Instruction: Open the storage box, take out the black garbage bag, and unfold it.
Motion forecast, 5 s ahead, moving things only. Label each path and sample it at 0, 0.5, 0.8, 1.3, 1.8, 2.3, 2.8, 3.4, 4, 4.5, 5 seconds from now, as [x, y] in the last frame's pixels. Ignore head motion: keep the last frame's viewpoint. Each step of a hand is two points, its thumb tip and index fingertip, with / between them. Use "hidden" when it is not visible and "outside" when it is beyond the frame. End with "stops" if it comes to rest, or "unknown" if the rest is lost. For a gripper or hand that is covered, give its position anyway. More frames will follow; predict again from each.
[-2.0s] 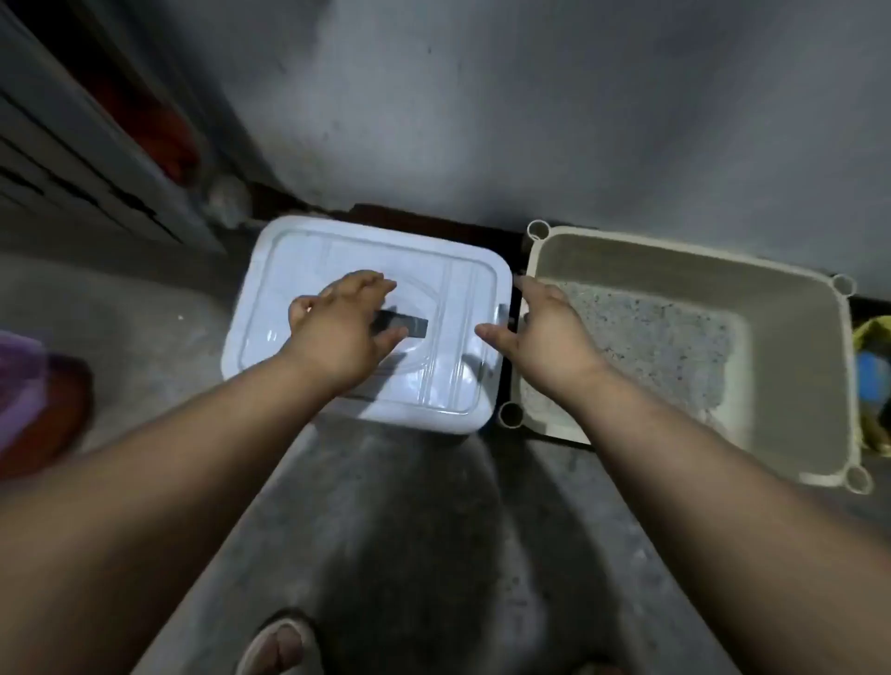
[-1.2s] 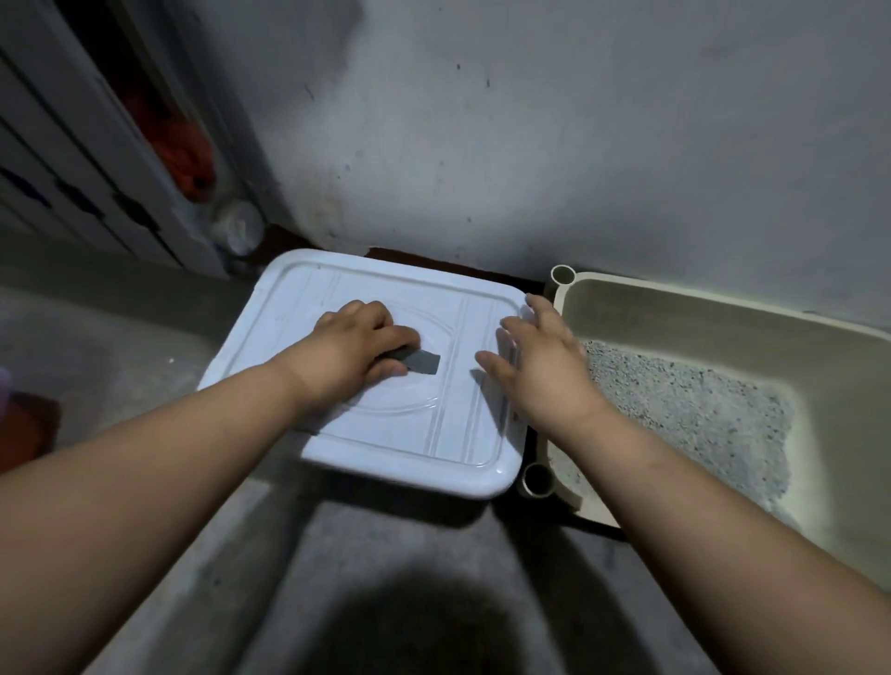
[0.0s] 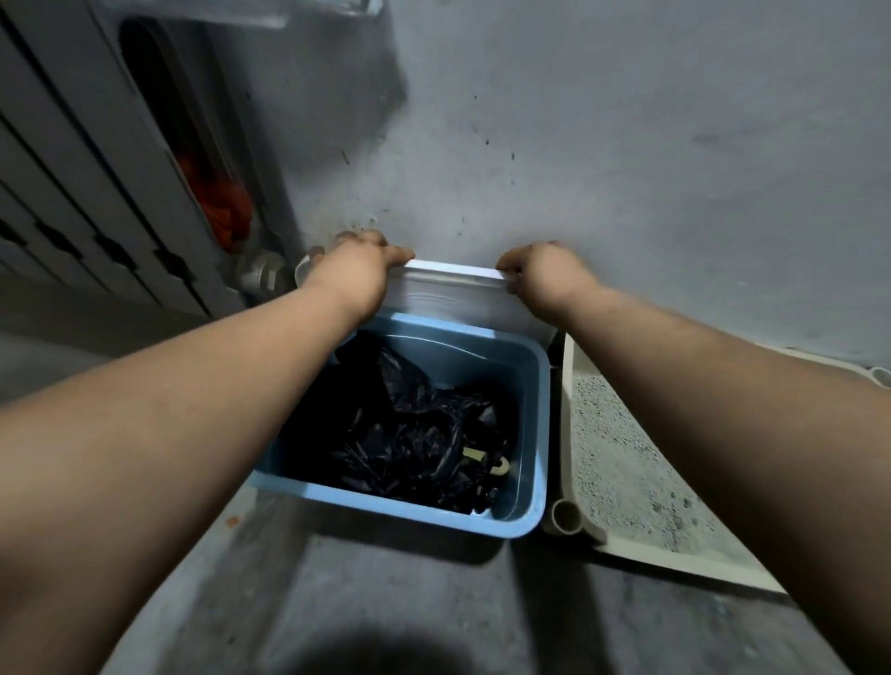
black garbage bag: [404, 431] [404, 431] [404, 431] [406, 414] [499, 382] [707, 558] outside outside outside outside outside
left hand: [368, 269]/[412, 250] [385, 305]/[396, 259] [373, 422]/[342, 357] [342, 364]/[359, 349] [464, 319]/[442, 303] [672, 526]/[641, 460] outside/[591, 644] outside outside [668, 627]/[664, 571] [393, 564]/[395, 489]
right hand: [517, 281]/[498, 278] [520, 305]/[504, 267] [408, 410]/[444, 356] [489, 388]/[481, 366] [571, 365]/[577, 340] [856, 583]/[822, 528] outside outside outside [686, 537]/[648, 524] [468, 443]/[451, 432]

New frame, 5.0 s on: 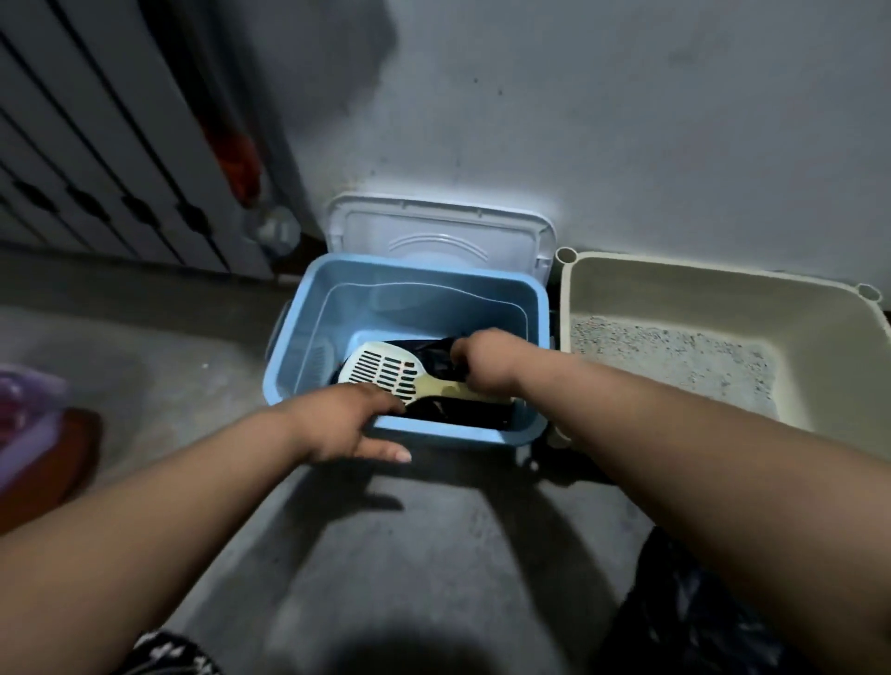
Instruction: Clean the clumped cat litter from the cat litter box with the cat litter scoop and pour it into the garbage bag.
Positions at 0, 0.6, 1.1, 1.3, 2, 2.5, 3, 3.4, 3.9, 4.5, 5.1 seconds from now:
black garbage bag: [682, 612] [682, 612] [682, 612] [682, 612] [682, 612] [724, 637] [674, 639] [707, 643] [704, 646] [717, 648] [697, 646]
cream slotted litter scoop: [390, 373] [395, 363] [436, 299] [492, 284] [662, 350] [662, 376] [755, 405] [687, 422] [660, 413] [679, 391] [680, 382]
left hand: [412, 456]/[409, 413] [410, 433]/[396, 413] [406, 442]/[396, 423] [442, 438]/[418, 401] [756, 477]/[710, 460] [702, 548]/[677, 538] [640, 566]/[620, 569] [705, 603]/[678, 585] [662, 586]/[657, 578] [669, 588]/[672, 580] [654, 604]/[647, 600]
right hand: [474, 369]/[458, 364] [471, 373]/[465, 363] [508, 328]/[509, 310] [579, 323]/[578, 306] [770, 374]/[754, 364] [769, 388]/[754, 380] [841, 400]/[859, 383] [764, 437]/[758, 438] [762, 458]/[740, 439] [774, 451]/[759, 428] [776, 444]/[763, 429]

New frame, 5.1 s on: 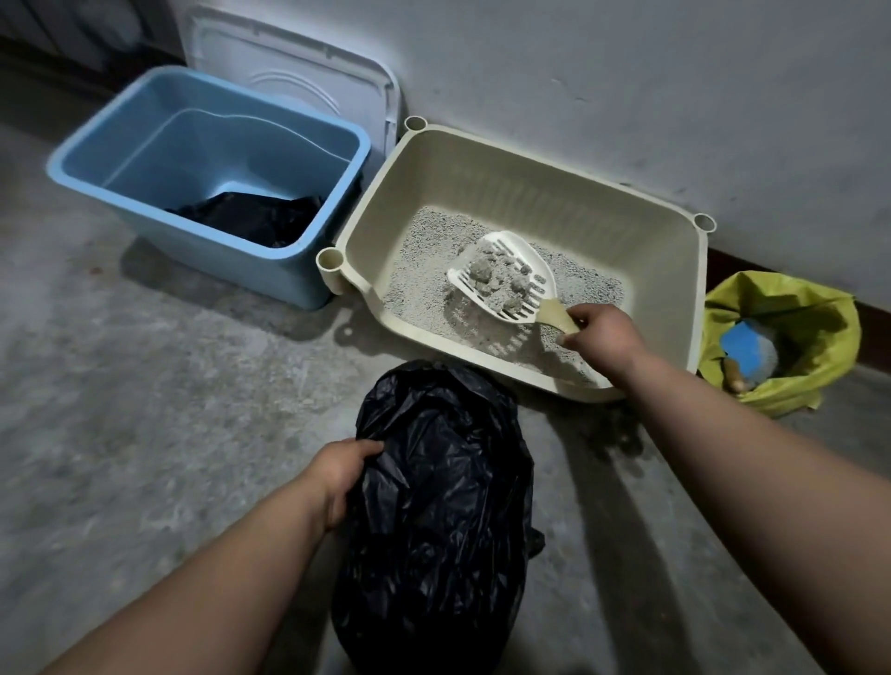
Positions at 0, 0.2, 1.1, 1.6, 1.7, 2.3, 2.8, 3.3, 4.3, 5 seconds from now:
black garbage bag: [437, 512] [438, 512] [405, 552] [422, 558] [429, 543] [443, 540] [443, 527] stops
cream slotted litter scoop: [504, 280] [502, 289] [433, 441] [427, 445] [434, 417] [440, 393] [535, 306] [458, 281] [491, 278] [489, 293]
left hand: [383, 449]/[390, 453] [387, 452]/[389, 456] [331, 497]/[341, 509] [355, 438]/[366, 399] [324, 431]/[332, 415] [367, 431]/[357, 411] [372, 409]/[366, 408] [372, 411]/[368, 413] [375, 397]/[376, 408] [368, 394]/[373, 399]
right hand: [557, 342]/[555, 329] [557, 346]/[558, 331] [498, 415]/[483, 401] [474, 406]/[468, 399] [491, 393]/[493, 385] [510, 381]/[509, 374] [596, 325]/[599, 324] [497, 306]/[495, 309] [546, 328]/[565, 329] [554, 344]/[566, 344]

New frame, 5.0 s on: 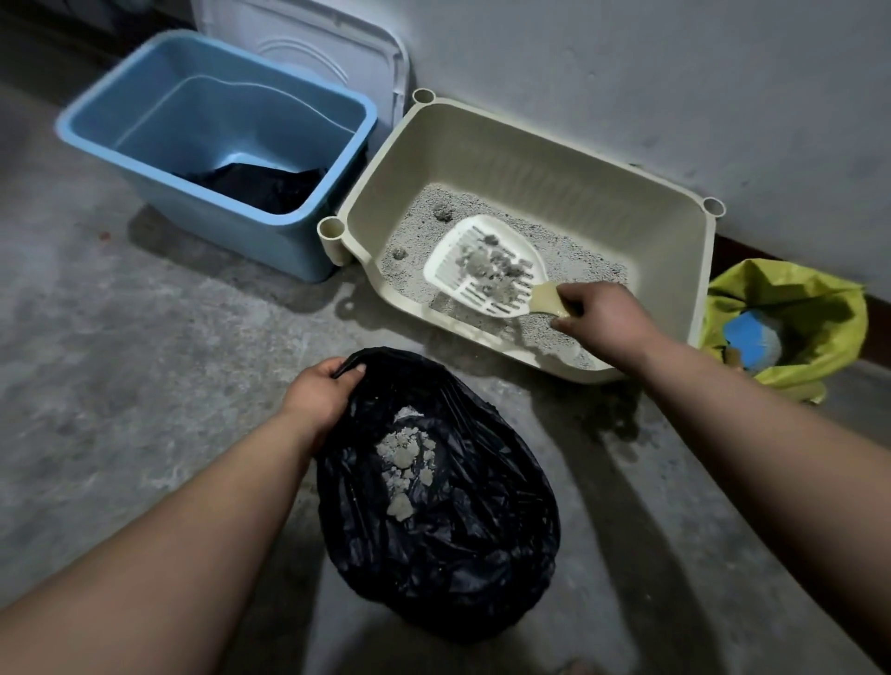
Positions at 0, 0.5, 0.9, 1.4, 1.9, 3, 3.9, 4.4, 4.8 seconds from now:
black garbage bag: [436, 493] [431, 513] [423, 502] [425, 502] [426, 494] [433, 487] [441, 483] stops
cream slotted litter scoop: [490, 269] [422, 433] [415, 446] [415, 407] [420, 400] [498, 263] [584, 302] [533, 287] [516, 265]
left hand: [366, 365]/[370, 370] [334, 369]/[341, 368] [339, 381]/[335, 382] [344, 376]/[337, 379] [347, 374]/[342, 375] [364, 374]/[366, 363] [388, 367]/[391, 361] [383, 367]/[384, 358] [373, 365]/[376, 359]
right hand: [553, 322]/[565, 322] [503, 432]/[488, 413] [480, 424]/[480, 429] [493, 402]/[478, 382] [503, 396]/[488, 385] [565, 310]/[566, 299] [634, 295]/[649, 286] [544, 331]/[560, 320] [566, 302]/[566, 298]

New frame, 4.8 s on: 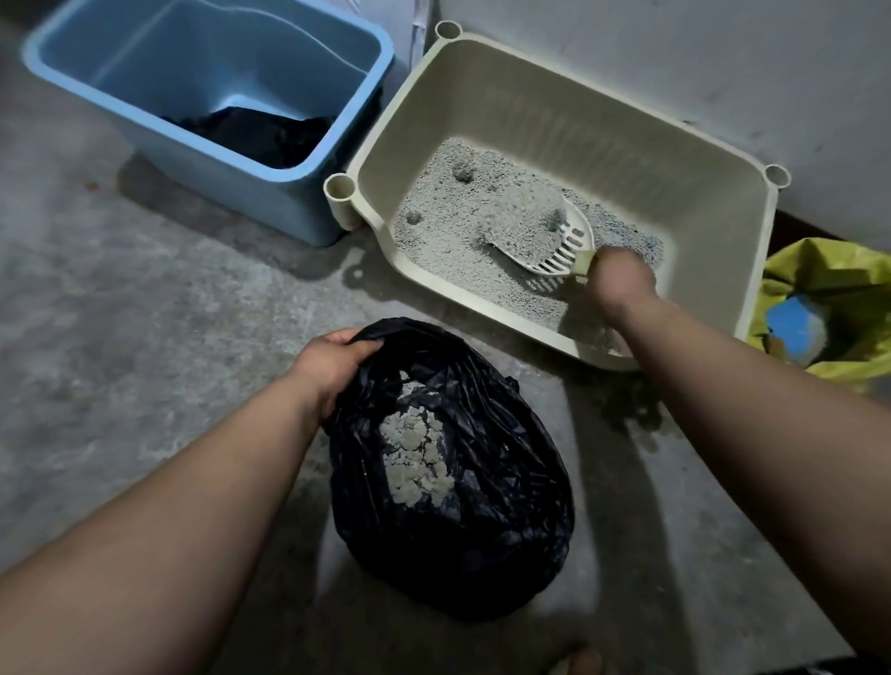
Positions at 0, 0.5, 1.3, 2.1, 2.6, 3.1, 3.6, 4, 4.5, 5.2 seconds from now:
black garbage bag: [450, 468] [450, 471] [449, 470] [438, 471] [430, 481] [425, 473] [423, 467] [430, 469] [422, 474] [425, 477]
cream slotted litter scoop: [543, 235] [540, 229] [505, 251] [415, 368] [417, 383] [498, 237] [462, 241] [447, 225] [458, 228] [485, 238]
left hand: [384, 343]/[386, 337] [383, 343]/[388, 336] [376, 339]/[380, 335] [345, 339]/[351, 335] [349, 359]/[337, 351] [331, 352]/[338, 345] [337, 343]/[339, 341] [333, 355]/[337, 343] [353, 362]/[354, 349] [356, 351]/[354, 359]
right hand: [597, 280]/[597, 275] [615, 278]/[600, 274] [586, 291]/[573, 291] [505, 355]/[486, 345] [509, 370]/[474, 342] [555, 279]/[557, 285] [508, 257]/[505, 260] [492, 257]/[499, 251] [513, 262]/[516, 266] [539, 282]/[546, 278]

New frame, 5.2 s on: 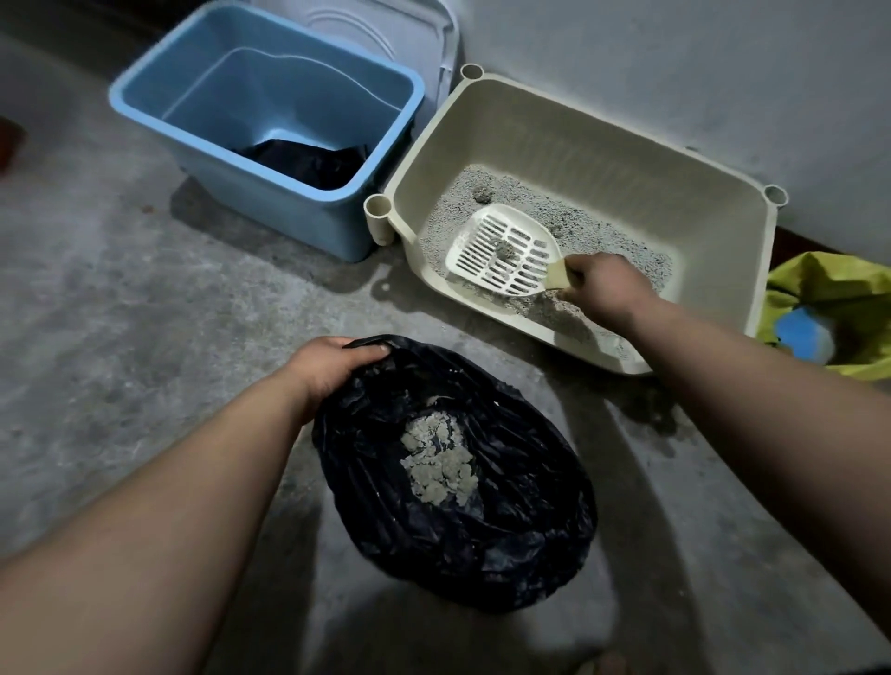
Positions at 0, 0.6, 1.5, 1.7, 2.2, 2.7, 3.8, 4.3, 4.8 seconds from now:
black garbage bag: [454, 470] [456, 468] [445, 453] [442, 458] [447, 451] [454, 451] stops
cream slotted litter scoop: [507, 252] [451, 358] [537, 245] [593, 257] [546, 238] [523, 235] [539, 250] [511, 276] [456, 350]
left hand: [391, 352]/[389, 360] [374, 346]/[382, 364] [364, 349]/[358, 354] [356, 360]/[341, 368] [363, 354]/[366, 356] [377, 346]/[380, 346] [379, 340]/[382, 341] stops
right hand: [557, 292]/[563, 288] [522, 348]/[509, 317] [598, 290]/[593, 290] [645, 280]/[651, 276] [577, 272]/[595, 268] [548, 276]/[558, 273] [598, 299]/[606, 296] [586, 318]/[573, 284] [533, 349]/[523, 314]

